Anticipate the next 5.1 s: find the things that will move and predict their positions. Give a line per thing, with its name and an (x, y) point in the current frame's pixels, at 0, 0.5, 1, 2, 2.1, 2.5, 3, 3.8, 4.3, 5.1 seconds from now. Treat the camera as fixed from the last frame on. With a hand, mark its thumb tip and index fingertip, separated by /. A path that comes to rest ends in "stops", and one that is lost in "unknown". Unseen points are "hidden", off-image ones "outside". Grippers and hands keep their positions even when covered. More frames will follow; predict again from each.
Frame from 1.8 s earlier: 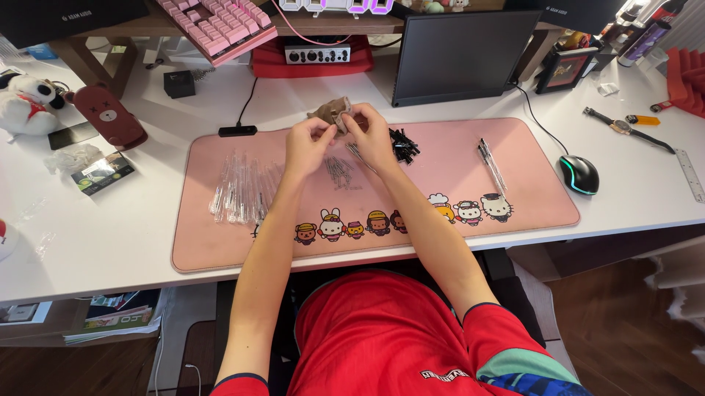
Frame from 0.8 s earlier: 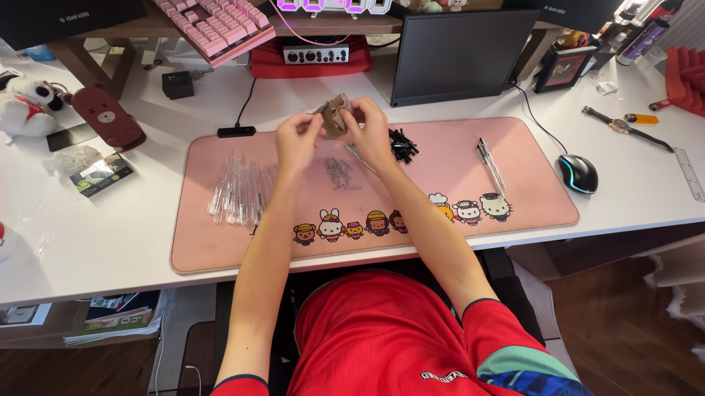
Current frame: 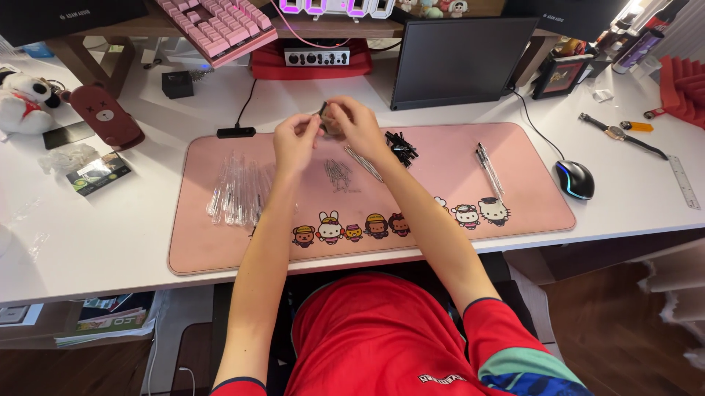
small black pen clicker part: (323, 109) (356, 115) (361, 120) (365, 115) (365, 115) (360, 118) (352, 122) (357, 115) stops
clear pen barrel: hidden hidden (309, 144) (344, 153) (344, 152) (340, 153) (336, 154) (341, 142) stops
left hand: (318, 117)/(321, 120) (309, 124)/(307, 125) (311, 147)/(302, 148) (351, 141)/(352, 136) (351, 142)/(352, 136) (348, 138)/(351, 134) stops
right hand: (334, 105)/(328, 102) (363, 107)/(358, 105) (366, 109)/(364, 107) (375, 101)/(372, 97) (374, 101)/(371, 97) (367, 106)/(363, 101) (355, 114)/(349, 110) (366, 108)/(361, 101) (347, 121)/(355, 100) (349, 122)/(358, 99)

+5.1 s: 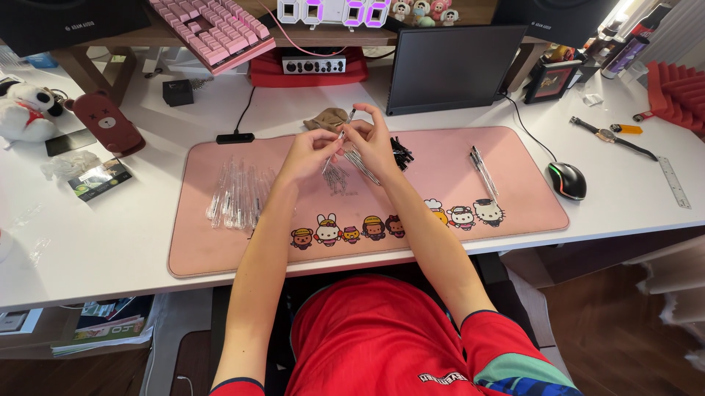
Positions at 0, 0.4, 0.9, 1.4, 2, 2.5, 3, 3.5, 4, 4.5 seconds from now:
small black pen clicker part: (350, 117) (351, 117) (353, 115) (358, 113) (364, 118) (327, 144) (319, 138) (313, 114) (313, 114) (303, 120)
clear pen barrel: (337, 145) (337, 146) (339, 141) (341, 138) (330, 118) (315, 118) (341, 127) (338, 117) (339, 119) (333, 124)
left hand: (343, 143)/(342, 139) (342, 137)/(344, 139) (333, 125)/(341, 137) (323, 116)/(341, 135) (323, 121)/(319, 114) (317, 115)/(321, 114) (318, 119)/(333, 128) (299, 105)/(328, 108) (300, 105)/(326, 109) (319, 118)/(328, 117)
right hand: (344, 128)/(352, 105) (347, 126)/(353, 107) (350, 123)/(356, 103) (354, 120)/(362, 100) (359, 116)/(359, 114) (341, 125)/(335, 125) (356, 115)/(352, 120) (358, 114)/(352, 117) (355, 118)/(350, 119) (347, 125)/(343, 122)

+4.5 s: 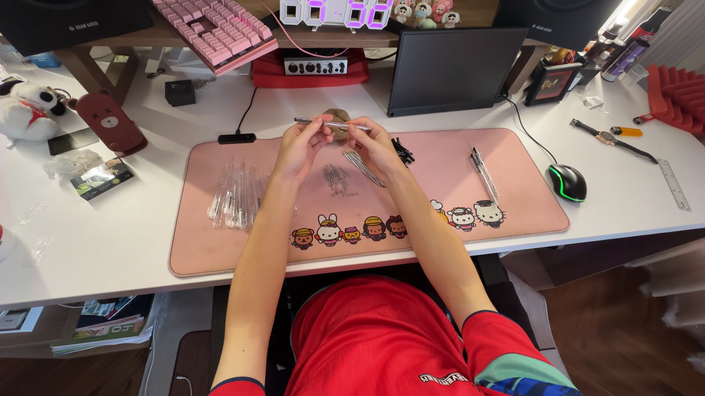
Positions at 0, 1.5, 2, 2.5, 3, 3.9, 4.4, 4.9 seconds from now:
small black pen clicker part: (305, 121) (353, 120) (361, 110) (351, 115) (402, 133) (469, 157) stops
clear pen barrel: (335, 124) (335, 134) (335, 112) (327, 116) (391, 137) (473, 164) (475, 170) (477, 177)
left hand: (321, 119)/(330, 118) (315, 116)/(335, 130) (304, 111)/(312, 105) (312, 115)/(315, 112) (328, 123)/(333, 126) (308, 115)/(310, 117) (286, 169)/(277, 172) (277, 180)/(279, 186)
right hand: (349, 126)/(345, 123) (361, 115)/(354, 119) (373, 109)/(368, 110) (365, 114)/(359, 112) (459, 115)/(458, 109) (463, 158)/(469, 145) (424, 140)/(430, 129) (327, 139)/(327, 124)

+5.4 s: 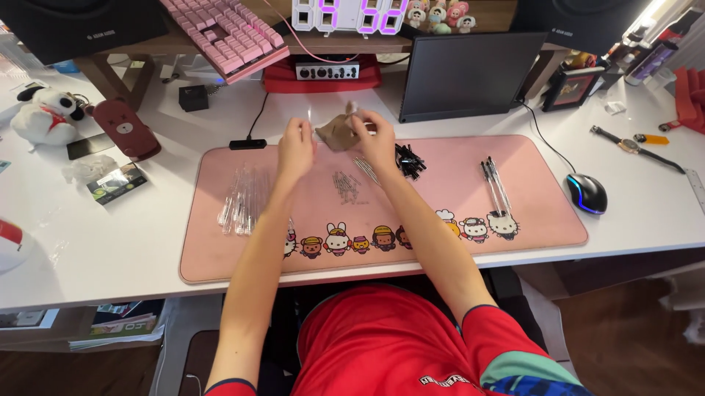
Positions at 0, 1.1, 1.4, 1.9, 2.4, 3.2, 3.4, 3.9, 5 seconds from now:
brown cloth pouch: (339, 132) (348, 122) (349, 120) (346, 123) (352, 123) stops
clear pen barrel: (310, 123) (351, 129) (357, 118) (358, 117) (355, 133) (358, 124) (351, 133) (349, 130) (343, 128)
left hand: (306, 123)/(312, 132) (341, 130)/(335, 135) (345, 135)/(342, 141) (348, 139)/(337, 139) (352, 143)/(343, 143) (350, 141)/(342, 142) (351, 141)/(342, 142) (342, 138)/(337, 138) (334, 126)/(336, 129)
right hand: (352, 117)/(353, 116) (349, 115)/(343, 124) (354, 111)/(348, 124) (350, 116)/(345, 123) (371, 110)/(364, 112) (358, 114)/(352, 120) (367, 111)/(359, 115) stops

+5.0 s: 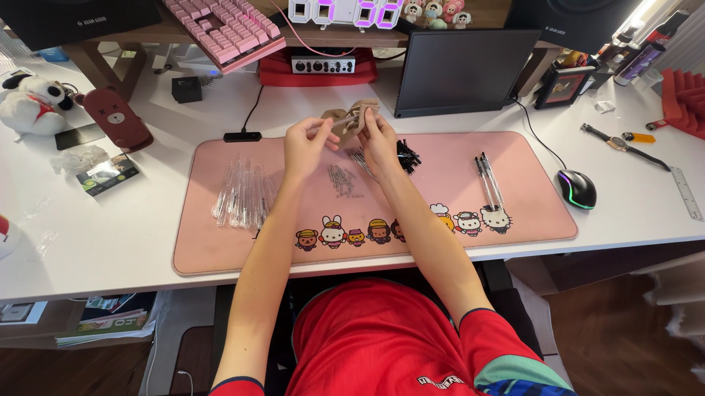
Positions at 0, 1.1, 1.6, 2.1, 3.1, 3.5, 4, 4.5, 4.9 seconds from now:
left hand: (331, 120)/(333, 123) (346, 137)/(343, 131) (344, 136)/(341, 131) (331, 120)/(333, 111) (346, 131)/(341, 129) stops
right hand: (366, 106)/(359, 114) (351, 110)/(347, 117) (362, 106)/(355, 113) (356, 111)/(349, 115) (348, 112)/(343, 121) (357, 107)/(350, 115) (352, 113)/(345, 122) (363, 106)/(354, 112) (354, 111)/(347, 121)

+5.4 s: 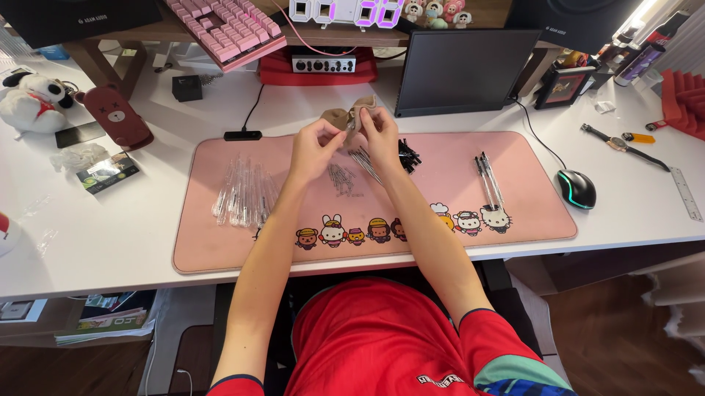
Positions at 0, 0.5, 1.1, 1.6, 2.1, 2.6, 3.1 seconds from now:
brown cloth pouch: (348, 119) (349, 119) (345, 117) (347, 120) (348, 120) (345, 118) (335, 128)
clear pen barrel: (352, 124) (353, 123) (345, 130) (352, 124) (359, 116) (362, 103) (339, 103)
left hand: (345, 134)/(343, 134) (345, 135)/(341, 132) (344, 130)/(343, 130) (346, 133)/(343, 133) (346, 131)/(340, 131) (344, 125)/(341, 134) (326, 111)/(332, 108)
right hand: (360, 107)/(359, 119) (360, 109)/(360, 119) (349, 112)/(345, 122) (356, 108)/(352, 118) (362, 105)/(356, 113) (351, 110)/(345, 121) (337, 121)/(330, 128)

